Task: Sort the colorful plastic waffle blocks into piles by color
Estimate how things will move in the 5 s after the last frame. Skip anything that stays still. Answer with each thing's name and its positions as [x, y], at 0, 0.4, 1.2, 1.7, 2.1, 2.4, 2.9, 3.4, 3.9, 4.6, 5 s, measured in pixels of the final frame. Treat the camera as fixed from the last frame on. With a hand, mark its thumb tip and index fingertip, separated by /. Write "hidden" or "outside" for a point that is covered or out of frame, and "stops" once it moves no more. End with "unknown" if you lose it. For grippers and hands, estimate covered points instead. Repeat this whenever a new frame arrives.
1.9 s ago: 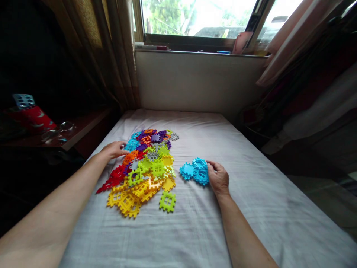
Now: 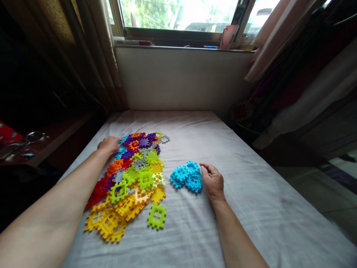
blue waffle block: [122, 141] [127, 134] [190, 166] [191, 166] [191, 166] [191, 166] [191, 166] hidden hidden hidden hidden
blue waffle block: [121, 151] [121, 151] [121, 151] [120, 149] [120, 151] [115, 151] [177, 160] [184, 169] hidden hidden hidden
blue waffle block: hidden hidden hidden hidden hidden [118, 157] [118, 157] [118, 156] [119, 155] [164, 162] [188, 169]
left hand: [121, 145]/[122, 141] [127, 141]/[127, 139] [189, 171]/[188, 165] [122, 150]/[122, 146] [119, 157]/[117, 155] [112, 153]/[112, 154] [174, 163]/[173, 163] [144, 150]/[144, 150] [117, 157]/[116, 156] [163, 158]/[162, 156] [183, 166]/[183, 164]

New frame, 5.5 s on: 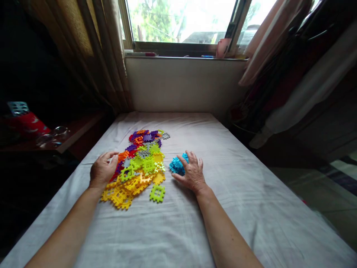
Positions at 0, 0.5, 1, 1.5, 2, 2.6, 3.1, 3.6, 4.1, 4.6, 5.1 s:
pile of blue waffle blocks: [180, 165] [183, 152] [196, 136] [203, 132] [205, 135] stops
yellow waffle block: hidden hidden hidden hidden hidden hidden [129, 198] [143, 205] [177, 179] stops
solid yellow waffle block: [159, 178] [159, 178] [159, 178] [159, 178] [159, 178] [159, 178] [159, 178] [159, 178] [159, 178] [162, 177] [191, 167]
left hand: [116, 157]/[118, 154] [99, 164]/[100, 162] [99, 165]/[99, 163] [100, 165]/[100, 164] [103, 165]/[104, 164] [129, 180]/[125, 167] [128, 181]/[127, 171] [132, 187]/[136, 183] [141, 197]/[141, 189] [127, 186]/[132, 184] [122, 185]/[128, 184]
right hand: [173, 174]/[177, 157] [180, 158]/[180, 147] [194, 138]/[197, 131] [199, 133]/[205, 127] [170, 169]/[171, 152] [152, 183]/[153, 170] [144, 189]/[146, 187] [163, 176]/[161, 177] [182, 170]/[181, 168] [163, 182]/[163, 183] [190, 168]/[190, 168]

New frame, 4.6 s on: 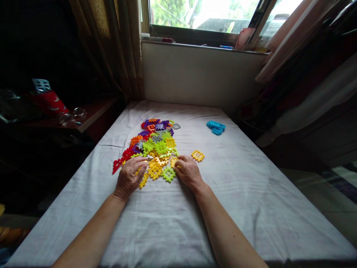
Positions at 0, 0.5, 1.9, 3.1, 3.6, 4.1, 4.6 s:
solid yellow waffle block: [175, 162] [201, 156] [204, 155] hidden hidden hidden hidden
solid yellow waffle block: [171, 143] [171, 143] [178, 139] [201, 153] stops
yellow waffle block: hidden hidden hidden [171, 153] [171, 157] [208, 149] [211, 157]
lime green waffle block: hidden hidden [173, 151] [181, 146] stops
left hand: [145, 166]/[148, 165] [141, 164]/[144, 165] [136, 160]/[140, 161] stops
right hand: [174, 167]/[174, 167] [200, 157]/[199, 157] [182, 140]/[181, 136] [180, 151]/[179, 145] [169, 160]/[170, 160] [208, 154]/[207, 152] [194, 156]/[191, 155]

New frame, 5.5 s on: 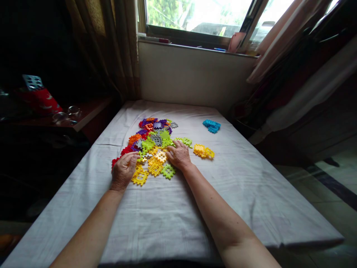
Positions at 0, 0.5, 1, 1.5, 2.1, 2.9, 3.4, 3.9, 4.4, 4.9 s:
solid yellow waffle block: [199, 150] [199, 150] [199, 150] [199, 148] [206, 143] hidden hidden hidden hidden hidden
yellow waffle block: [208, 153] [208, 153] [208, 153] [211, 153] [214, 146] hidden hidden hidden hidden hidden
yellow waffle block: hidden [168, 155] [177, 153] [199, 150] [209, 146] [209, 146] [209, 146] hidden hidden hidden
yellow waffle block: hidden hidden hidden hidden [153, 150] [152, 153] [173, 154] [211, 144] stops
right hand: [166, 152]/[167, 149] [169, 158]/[172, 157] [180, 156]/[179, 153] [192, 153]/[193, 145] [177, 149]/[180, 141] [154, 154]/[149, 154] [173, 160]/[171, 159] [209, 146]/[209, 145] [180, 155]/[178, 155] [177, 170]/[178, 166]

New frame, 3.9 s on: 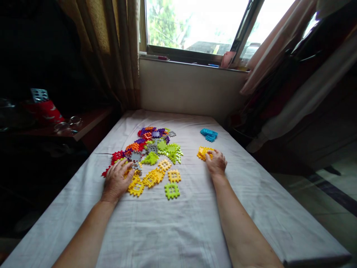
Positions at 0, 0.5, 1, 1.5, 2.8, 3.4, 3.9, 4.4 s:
left hand: [132, 169]/[132, 164] [133, 170]/[134, 165] [133, 172]/[133, 167] [131, 168]/[129, 163] [126, 166]/[124, 161] stops
right hand: [207, 155]/[207, 153] [178, 164]/[176, 164] [175, 180]/[176, 175] [180, 173]/[177, 167] stops

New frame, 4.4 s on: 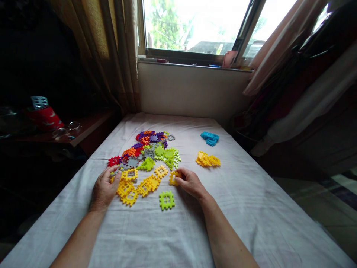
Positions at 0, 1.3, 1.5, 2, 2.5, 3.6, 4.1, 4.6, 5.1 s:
yellow waffle block: [175, 179] [215, 161] [215, 162] [217, 162] [218, 162] [213, 166] [209, 166] stops
gray waffle block: hidden hidden hidden hidden hidden [129, 172] [127, 173] [125, 174] [115, 173]
right hand: [177, 179]/[174, 175] [217, 167]/[215, 162] [215, 167]/[214, 162] [217, 170]/[216, 167] [221, 171]/[218, 170] [216, 162]/[214, 159] [218, 157]/[214, 153] [171, 173]/[167, 168] [166, 178]/[165, 176]

